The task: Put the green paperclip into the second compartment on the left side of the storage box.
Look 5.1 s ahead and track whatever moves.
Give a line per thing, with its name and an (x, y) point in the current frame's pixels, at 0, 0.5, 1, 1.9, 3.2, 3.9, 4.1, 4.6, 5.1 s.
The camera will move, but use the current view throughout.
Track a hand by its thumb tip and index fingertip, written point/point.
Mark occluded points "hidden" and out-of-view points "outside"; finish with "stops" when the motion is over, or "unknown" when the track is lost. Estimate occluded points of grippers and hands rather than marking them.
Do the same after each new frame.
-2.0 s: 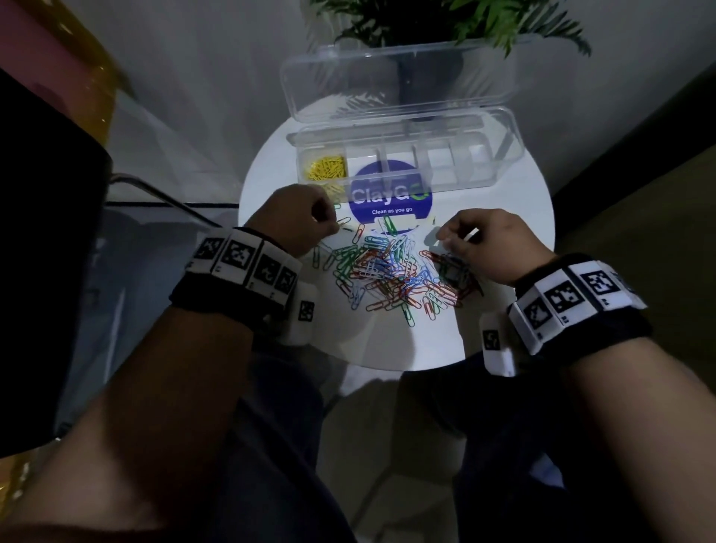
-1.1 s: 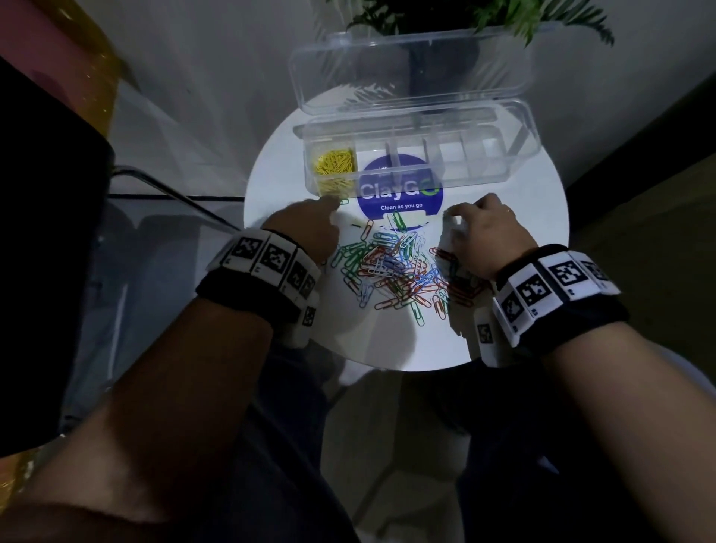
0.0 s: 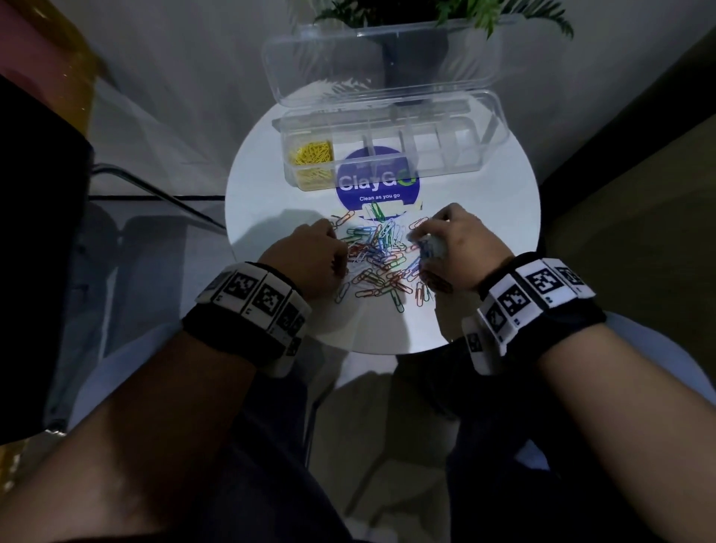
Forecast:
green paperclip: hidden hidden hidden hidden (337, 221) (369, 160) (347, 128) (342, 145) (337, 161)
green paperclip: hidden hidden hidden hidden (329, 226) (331, 178) (329, 154) (346, 135) hidden
left hand: (344, 272)/(346, 269) (370, 254)/(357, 245) (363, 262)/(369, 253) (303, 211)/(320, 211) (322, 223)/(328, 224) (324, 179)/(329, 173) (321, 158)/(324, 153) (332, 140)/(342, 135) (318, 138)/(323, 134)
right hand: (425, 262)/(410, 241) (397, 254)/(388, 246) (429, 250)/(422, 248) (413, 236)/(414, 243) (338, 225)/(332, 224) (371, 157)/(375, 158) (352, 131)/(353, 130) (382, 162)/(372, 155) (376, 166)/(366, 159)

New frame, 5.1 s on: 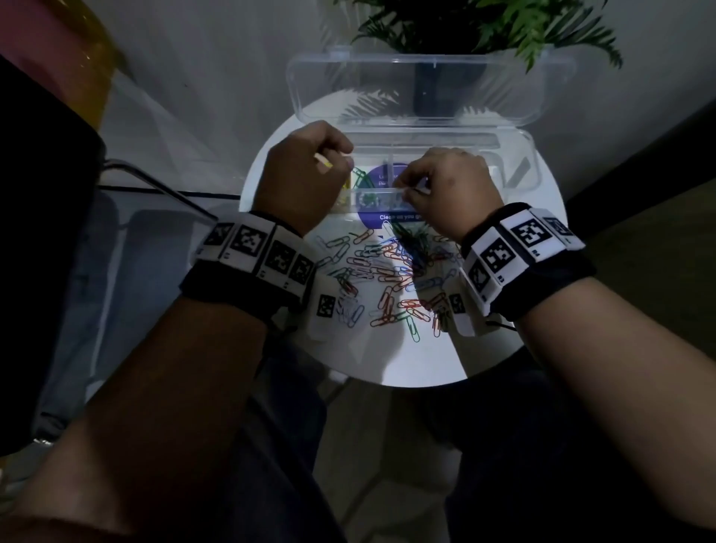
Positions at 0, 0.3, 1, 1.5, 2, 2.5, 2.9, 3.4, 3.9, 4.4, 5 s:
green paperclip: hidden hidden hidden (364, 238) (376, 175) hidden hidden hidden hidden hidden hidden
green paperclip: hidden (318, 263) (318, 263) (325, 252) (341, 217) (361, 174) hidden hidden hidden hidden hidden
green paperclip: hidden hidden hidden hidden hidden hidden (405, 232) (390, 244) (405, 252) (403, 236) hidden
left hand: (345, 154)/(351, 150) (315, 235)/(314, 230) (305, 244)/(304, 240) (325, 257)/(322, 250) (321, 237)/(315, 241) (350, 174)/(353, 168) (380, 154)/(382, 143) (346, 267)/(352, 267) (329, 280)/(331, 264) (321, 250)/(329, 249) (334, 257)/(334, 258)
right hand: (403, 187)/(392, 179) (367, 228)/(363, 229) (345, 239)/(349, 234) (369, 240)/(374, 241) (384, 175)/(379, 168) (418, 179)/(408, 173) (418, 227)/(414, 226) (403, 241)/(403, 241) (406, 260)/(419, 255) (409, 243)/(416, 232) (402, 162)/(398, 153)

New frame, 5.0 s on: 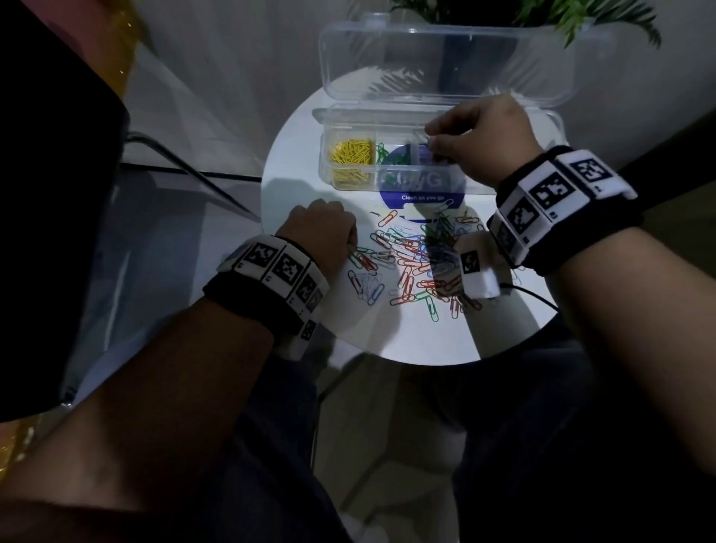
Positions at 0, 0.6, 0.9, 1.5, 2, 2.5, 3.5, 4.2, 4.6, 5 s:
green paperclip: hidden (355, 254) (354, 261) (365, 213) (367, 186) (400, 138) hidden hidden hidden hidden
left hand: (356, 235)/(355, 237) (342, 241)/(362, 239) (347, 245)/(357, 245) (356, 216)/(357, 211) (359, 191)/(360, 183) (388, 143)/(393, 134) (388, 217)/(392, 217) (413, 282)/(413, 266) (416, 279)/(412, 264) (436, 301)/(441, 303)
right hand: (430, 139)/(426, 130) (401, 220)/(403, 222) (417, 232)/(404, 221) (415, 227)/(409, 228) (393, 227)/(387, 225) (383, 247)/(393, 237) (414, 139)/(415, 131) (462, 284)/(457, 267) (480, 289)/(480, 286) (482, 282)/(478, 278)

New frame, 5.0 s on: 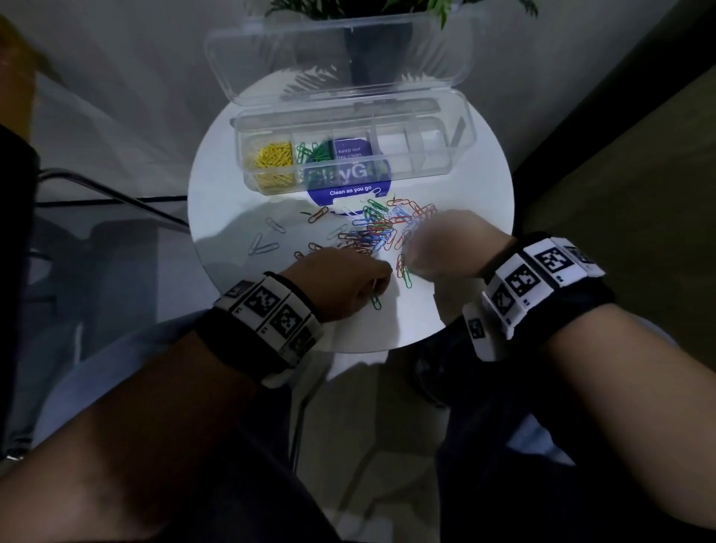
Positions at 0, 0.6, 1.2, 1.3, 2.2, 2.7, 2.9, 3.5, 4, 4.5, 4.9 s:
green paperclip: (406, 277) (398, 271) (375, 198) (375, 199) (373, 197) (318, 125) (301, 125) hidden hidden hidden hidden
left hand: (372, 288)/(378, 290) (368, 294)/(366, 294) (331, 197)/(333, 186) (321, 173)/(324, 164) (294, 182)/(303, 177) (302, 232)/(306, 233) (304, 230)/(306, 231) (359, 243)/(376, 222) (357, 223)/(357, 215) (341, 230)/(343, 227) (334, 232)/(335, 212)
right hand: (415, 263)/(411, 260) (405, 276)/(411, 275) (383, 197)/(378, 193) (384, 199)/(378, 196) (381, 193)/(382, 198) (321, 125)/(320, 125) (307, 123)/(305, 118) (398, 223)/(392, 226) (386, 222)/(378, 222) (385, 224)/(386, 221) (388, 210)/(388, 218)

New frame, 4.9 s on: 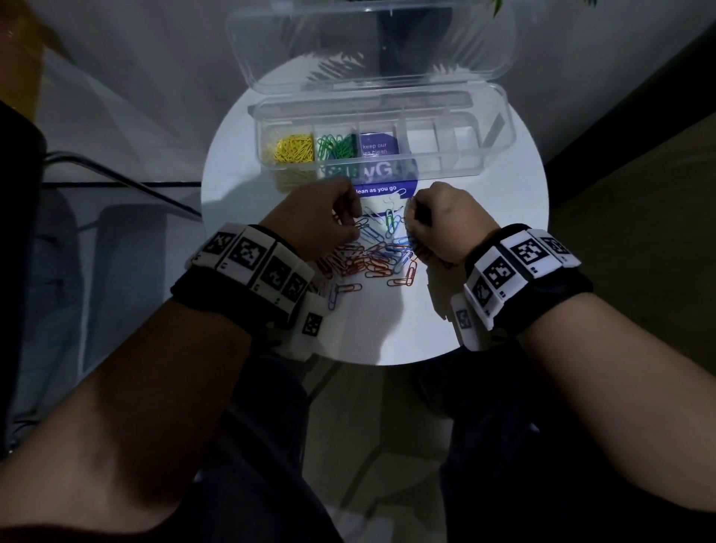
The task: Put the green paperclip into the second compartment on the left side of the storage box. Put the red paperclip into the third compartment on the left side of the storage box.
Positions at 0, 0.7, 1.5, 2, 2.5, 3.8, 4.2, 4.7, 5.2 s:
green paperclip: (389, 221) (388, 220) (403, 217) (415, 206) (352, 128) hidden hidden hidden hidden
left hand: (356, 235)/(359, 214) (346, 228)/(355, 212) (348, 212)/(349, 204) (334, 158)/(339, 150) (316, 193)/(330, 192) (370, 244)/(373, 232) (339, 240)/(337, 230) (423, 244)/(449, 215) (407, 237)/(407, 229)
right hand: (414, 213)/(414, 221) (391, 218)/(385, 205) (404, 225)/(404, 210) (420, 219)/(427, 199) (356, 136)/(351, 121) (452, 254)/(460, 252) (455, 235)/(445, 228) (471, 228)/(448, 204) (466, 241)/(438, 224)

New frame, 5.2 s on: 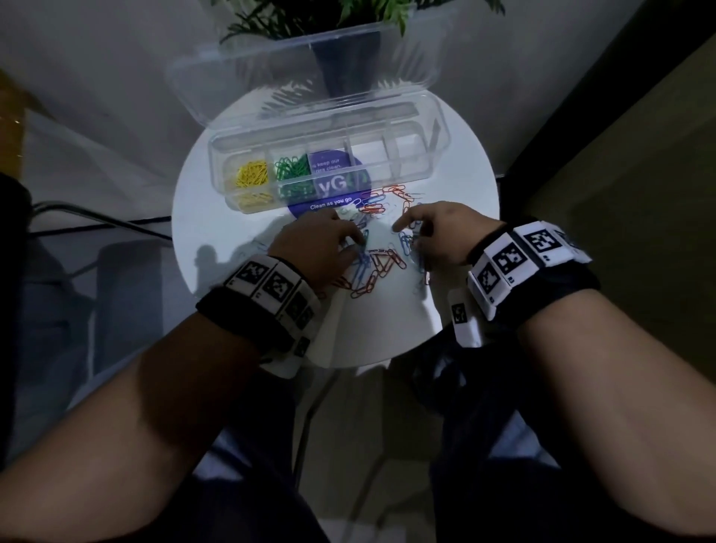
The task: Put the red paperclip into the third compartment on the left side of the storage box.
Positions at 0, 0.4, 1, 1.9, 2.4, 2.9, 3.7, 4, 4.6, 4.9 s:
red paperclip: hidden hidden hidden hidden hidden hidden (316, 256) (314, 258) (315, 231) (323, 163)
left hand: (363, 244)/(365, 236) (342, 235)/(342, 233) (332, 237)/(341, 230) (252, 179)/(250, 174) (276, 171)/(288, 164) (279, 275)/(286, 264) (284, 265)/(287, 258) (280, 270)/(293, 261) (281, 263)/(276, 260) (288, 218)/(282, 214)
right hand: (420, 241)/(394, 228) (400, 237)/(381, 226) (378, 232)/(357, 229) (298, 157)/(291, 156) (351, 226)/(339, 230) (317, 272)/(314, 264) (333, 260)/(327, 264) (327, 265)/(321, 268) (329, 229)/(325, 230) (331, 154)/(330, 149)

